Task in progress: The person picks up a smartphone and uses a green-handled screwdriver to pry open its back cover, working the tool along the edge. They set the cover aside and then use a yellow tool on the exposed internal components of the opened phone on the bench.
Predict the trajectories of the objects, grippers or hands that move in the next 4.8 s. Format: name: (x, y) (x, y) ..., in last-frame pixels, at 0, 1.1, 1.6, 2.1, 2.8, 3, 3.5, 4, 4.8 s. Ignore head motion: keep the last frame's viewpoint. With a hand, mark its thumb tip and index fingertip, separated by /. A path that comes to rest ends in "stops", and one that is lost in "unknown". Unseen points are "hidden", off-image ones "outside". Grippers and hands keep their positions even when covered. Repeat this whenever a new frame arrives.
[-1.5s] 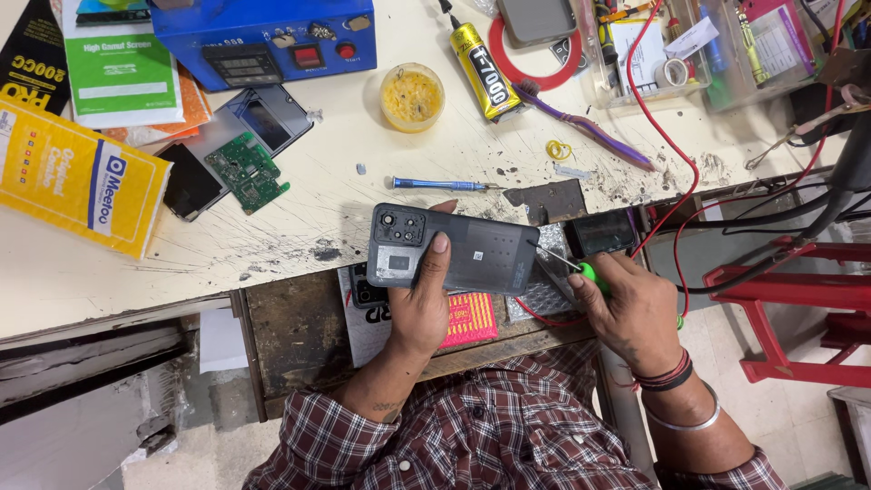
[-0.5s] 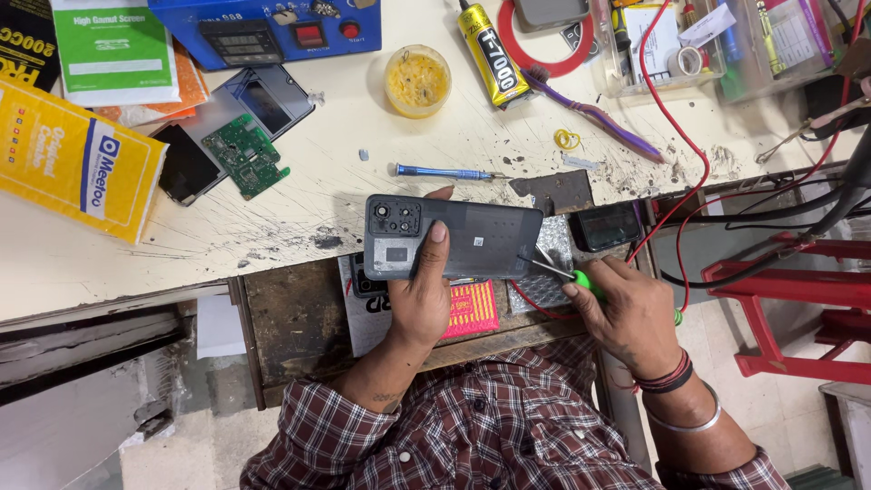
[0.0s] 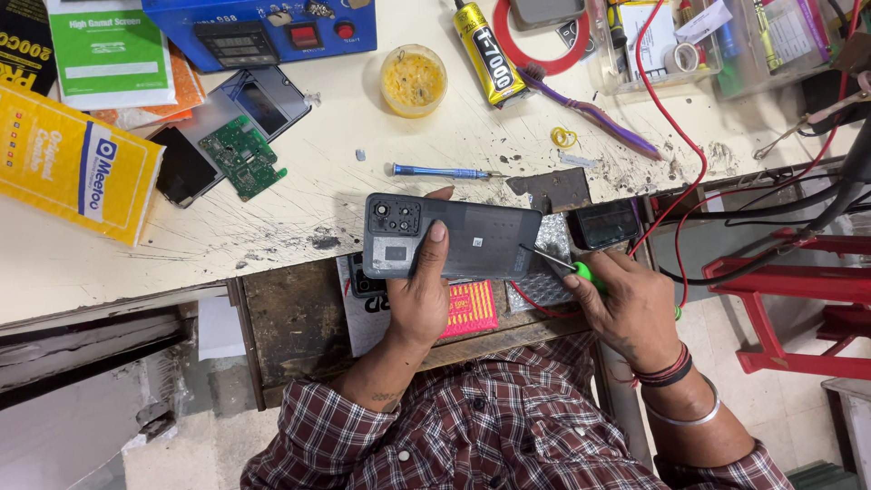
dark phone back cover: (455, 240) (449, 239) (446, 239) (455, 251) (551, 278) (537, 320) (507, 296) stops
green-handled corded screwdriver tool: (591, 278) (583, 284) (582, 283) (595, 281) (659, 252) (614, 268) (588, 284) (586, 279) (576, 275)
left hand: (436, 230)/(440, 197) (426, 230)/(434, 196) (426, 232)/(432, 198) (428, 246)/(438, 200) (464, 292)/(522, 251) (536, 330)/(543, 313) (506, 268)/(516, 265) (511, 273)/(510, 282) (507, 271)/(511, 279)
right hand: (564, 277)/(580, 263) (559, 285)/(577, 275) (559, 284)/(578, 276) (563, 288)/(587, 274) (613, 259)/(624, 222) (566, 279)/(573, 246) (569, 284)/(575, 265) (565, 280)/(575, 262) (558, 276)/(568, 258)

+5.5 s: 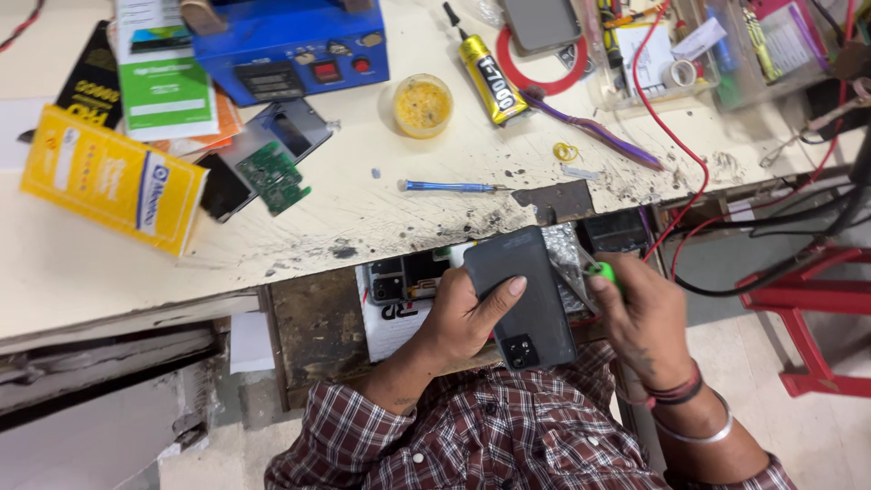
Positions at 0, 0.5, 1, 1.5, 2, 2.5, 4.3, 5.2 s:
dark phone back cover: (523, 302) (343, 267) (333, 212) stops
green-handled corded screwdriver tool: (603, 275) (650, 280) (603, 318) (575, 372) (583, 393) (770, 161) (681, 51) (681, 51)
left hand: (523, 281)/(528, 267) (361, 227)/(358, 208) (486, 305)/(505, 273) (476, 413)/(461, 401) (463, 427)/(450, 417) (343, 352)/(351, 328) unknown
right hand: (594, 274)/(598, 260) (638, 275)/(639, 266) (569, 324)/(574, 295) (533, 408)/(536, 376) (554, 422)/(560, 394) (775, 120)/(753, 115) outside outside

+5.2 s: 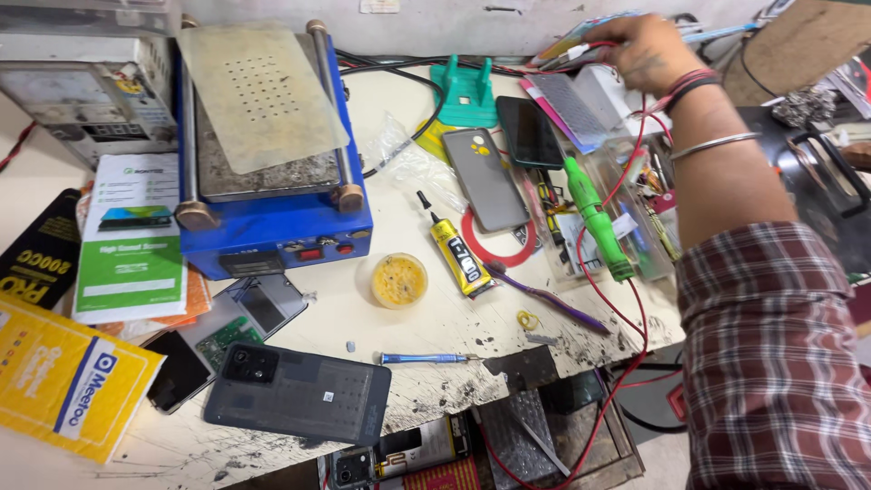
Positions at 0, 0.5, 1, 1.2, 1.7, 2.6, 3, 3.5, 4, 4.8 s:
opened smartphone with exposed battery: (400, 451) (400, 451) (400, 451) (400, 451) (400, 451) (400, 451) (400, 451) (401, 449) (404, 483) outside
red cable with white connector: (606, 397) (606, 397) (606, 397) (606, 397) (606, 397) (606, 397) (606, 397) (597, 432) (615, 452) (616, 467)
right hand: (593, 56)/(573, 32) (693, 41)/(691, 29) (672, 45)/(662, 44) (641, 96)/(638, 74) (652, 488)/(658, 471) outside outside/(647, 489) (470, 430)/(479, 412) (493, 448)/(484, 430) (483, 470)/(475, 450)

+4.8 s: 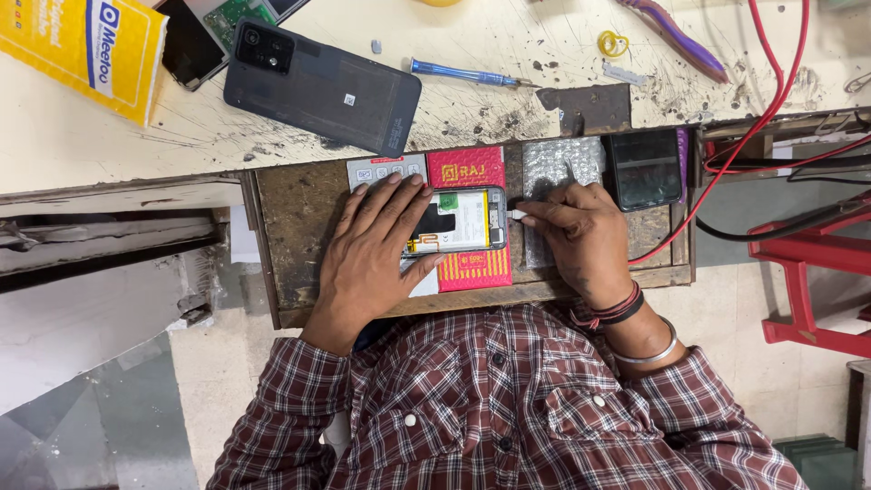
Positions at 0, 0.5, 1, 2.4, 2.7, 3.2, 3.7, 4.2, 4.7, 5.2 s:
opened smartphone with exposed battery: (444, 223) (445, 222) (444, 223) (447, 220) (446, 218) (444, 219) (449, 216) (470, 214) (463, 215) (463, 215)
yellow T-7000 glue tube: outside outside outside outside outside outside outside outside outside (514, 207)
red cable with white connector: (676, 233) (676, 234) (678, 234) (682, 226) (684, 221) (702, 208) stops
left hand: (443, 258)/(426, 190) (442, 260)/(426, 191) (443, 260)/(426, 192) (443, 256)/(428, 187) (443, 254)/(427, 185) (446, 253)/(421, 179) (448, 256)/(423, 180) (465, 252)/(438, 180) (432, 262)/(415, 206) (524, 284)/(522, 225)
right hand: (527, 223)/(523, 203) (527, 225)/(524, 205) (525, 225)/(521, 204) (521, 224)/(517, 207) (521, 223)/(515, 207) (492, 252)/(485, 182) (498, 254)/(497, 178) (539, 211)/(536, 155) (563, 2)/outside (524, 289)/(510, 266)

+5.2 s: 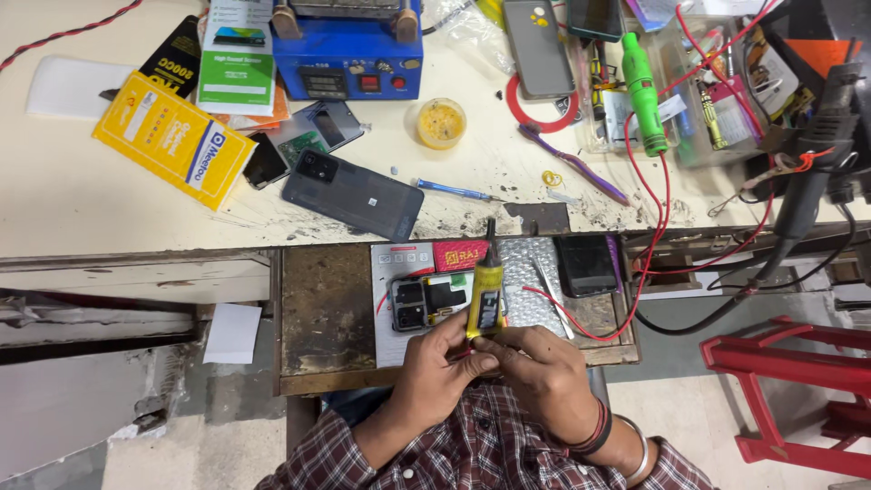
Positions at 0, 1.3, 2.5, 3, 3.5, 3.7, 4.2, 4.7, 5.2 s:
yellow T-7000 glue tube: (486, 294) (477, 359) (500, 362) (499, 324) (416, 309) (412, 309) (406, 311) (401, 307) (398, 291)
left hand: (495, 357)/(492, 310) (494, 378)/(499, 366) (450, 377)/(456, 361) (366, 312)/(372, 300) (390, 299)/(387, 283) (393, 297)/(390, 282) (394, 307)/(401, 282) stops
right hand: (495, 363)/(483, 341) (503, 391)/(506, 359) (528, 382)/(523, 355) (526, 344)/(524, 317) (468, 319)/(450, 298) (470, 317)/(449, 299) (467, 313)/(446, 298) (462, 306)/(444, 292) (455, 294)/(443, 280)

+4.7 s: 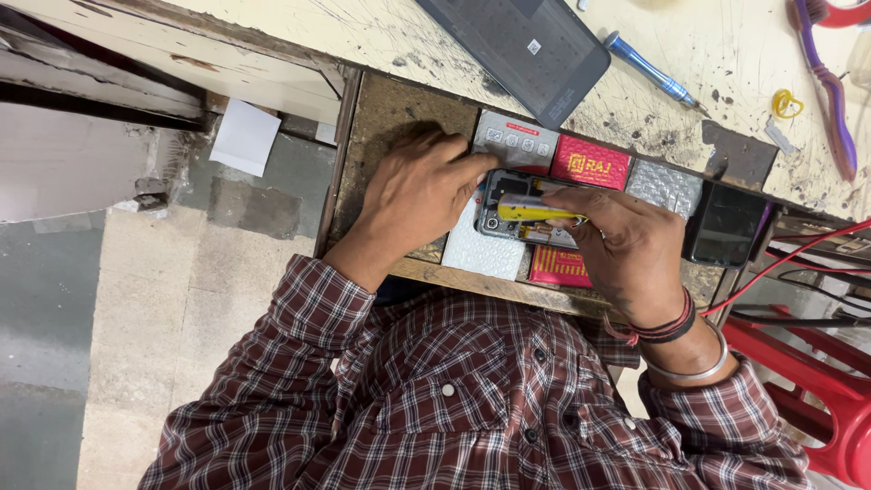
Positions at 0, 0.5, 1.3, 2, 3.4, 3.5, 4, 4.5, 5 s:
yellow T-7000 glue tube: (538, 211) (543, 188) (552, 177) (573, 180) (618, 193) (621, 193) (637, 199) (648, 202) (664, 207)
left hand: (472, 185)/(488, 163) (480, 180)/(488, 160) (474, 179)/(488, 157) (483, 255)/(495, 158) (480, 249)/(490, 161) (479, 248)/(489, 161) stops
right hand: (566, 216)/(556, 195) (565, 200)/(561, 178) (568, 186)/(573, 163) (587, 191)/(595, 167) (643, 204)/(642, 182) (646, 204)/(645, 183) (667, 213)/(662, 190) (676, 218)/(675, 198) (693, 223)/(690, 204)

